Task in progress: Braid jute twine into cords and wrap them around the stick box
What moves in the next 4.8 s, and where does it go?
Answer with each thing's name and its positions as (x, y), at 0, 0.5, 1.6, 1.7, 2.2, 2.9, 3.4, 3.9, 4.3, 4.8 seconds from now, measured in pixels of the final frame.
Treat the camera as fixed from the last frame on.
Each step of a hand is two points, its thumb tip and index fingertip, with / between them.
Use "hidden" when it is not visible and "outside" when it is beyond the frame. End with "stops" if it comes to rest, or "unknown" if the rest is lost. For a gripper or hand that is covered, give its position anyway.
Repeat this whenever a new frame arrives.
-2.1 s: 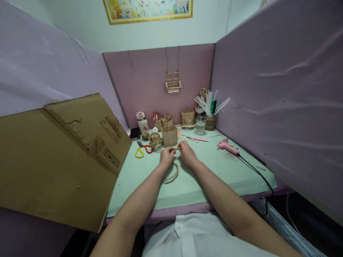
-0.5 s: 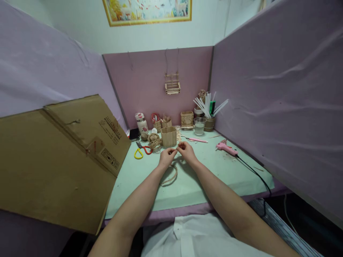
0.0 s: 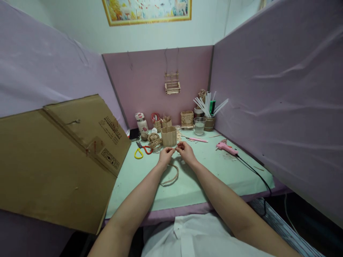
right hand: (176, 148)/(177, 145) (177, 148)/(176, 148) (174, 148)/(175, 149) (175, 147)/(176, 149) (176, 147)/(176, 150) (182, 141)/(183, 144) (178, 144)/(179, 146) stops

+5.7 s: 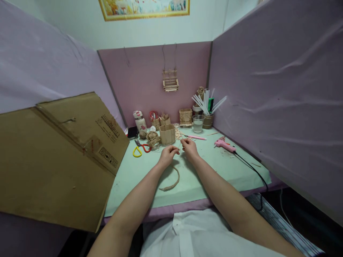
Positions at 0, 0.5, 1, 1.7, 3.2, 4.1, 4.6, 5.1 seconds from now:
left hand: (179, 149)/(179, 151) (171, 146)/(172, 146) (174, 147)/(176, 146) (176, 146)/(175, 147) (173, 145)/(172, 147) (174, 148)/(175, 148) (177, 149)/(178, 153) (179, 151)/(181, 155)
right hand: (180, 139)/(181, 143) (175, 146)/(173, 145) (176, 143)/(176, 144) (176, 143)/(178, 141) (174, 145)/(174, 147) (174, 146)/(174, 147) (177, 144)/(178, 146) (181, 140)/(182, 143)

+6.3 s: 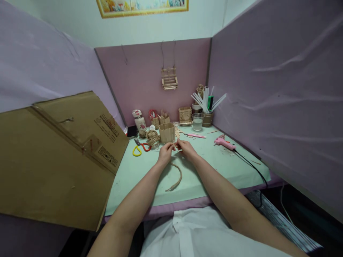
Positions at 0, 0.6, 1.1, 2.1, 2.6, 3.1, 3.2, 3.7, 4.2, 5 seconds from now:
left hand: (173, 145)/(176, 146) (177, 148)/(179, 151) (175, 144)/(179, 148) (173, 146)/(173, 148) (172, 146)/(171, 147) (173, 145)/(172, 146) (172, 144)/(171, 145) (168, 144)/(168, 145) (177, 146)/(177, 149) (177, 149)/(179, 148)
right hand: (176, 138)/(175, 145) (179, 138)/(178, 141) (179, 137)/(177, 139) (175, 143)/(176, 146) (201, 126)/(200, 134) (237, 119)/(231, 113) (199, 127)/(196, 123) (175, 148)/(172, 147) (177, 146)/(175, 147) (177, 142)/(178, 145)

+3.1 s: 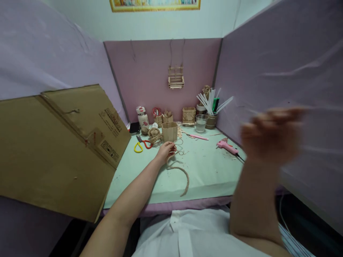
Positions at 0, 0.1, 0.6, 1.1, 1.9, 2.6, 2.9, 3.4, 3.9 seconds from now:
left hand: (175, 144)/(173, 145) (174, 143)/(172, 144) (170, 142)/(169, 143) (179, 146)/(178, 148) (179, 148)/(180, 148) (180, 146)/(179, 149) (177, 144)/(177, 147) stops
right hand: (244, 122)/(238, 116) (204, 128)/(200, 124) (177, 147)/(174, 146) (179, 145)/(177, 146) (179, 142)/(180, 144) (178, 143)/(181, 142) (179, 143)/(180, 141) (178, 143)/(178, 144) (177, 143)/(178, 144)

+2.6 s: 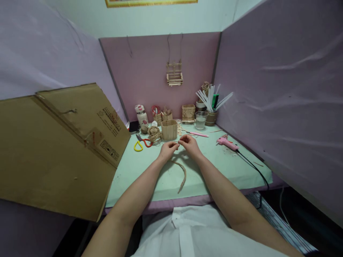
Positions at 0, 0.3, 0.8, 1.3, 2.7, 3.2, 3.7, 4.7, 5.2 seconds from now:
left hand: (180, 144)/(179, 147) (177, 142)/(177, 144) (176, 142)/(176, 143) (177, 142)/(177, 144) (183, 149)/(182, 151) (186, 149)/(184, 152) (182, 146)/(183, 146) (179, 145)/(180, 147) (181, 146)/(183, 149)
right hand: (179, 141)/(181, 140) (180, 141)/(180, 139) (179, 141)/(178, 142) (178, 141)/(178, 142) (185, 137)/(186, 140) (189, 135)/(190, 139) (185, 136)/(186, 139) (179, 138)/(179, 141) (184, 136)/(187, 139)

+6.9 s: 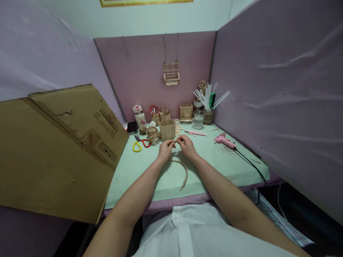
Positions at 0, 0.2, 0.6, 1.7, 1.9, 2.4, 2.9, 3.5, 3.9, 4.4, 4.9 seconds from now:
left hand: (174, 142)/(177, 144) (174, 143)/(177, 143) (176, 145)/(179, 145) (175, 142)/(175, 143) (176, 141)/(175, 142) (173, 141)/(172, 142) (175, 142)/(174, 141) (175, 141)/(174, 144) (175, 140)/(175, 144) (181, 147)/(182, 151) (181, 147)/(182, 152)
right hand: (177, 140)/(177, 142) (178, 139)/(178, 141) (177, 140)/(178, 141) (178, 141)/(178, 137) (176, 142)/(178, 138) (180, 136)/(181, 141) (176, 141)/(176, 142) (175, 143)/(175, 144) (174, 141)/(176, 143) (183, 136)/(185, 140) (184, 135)/(185, 138)

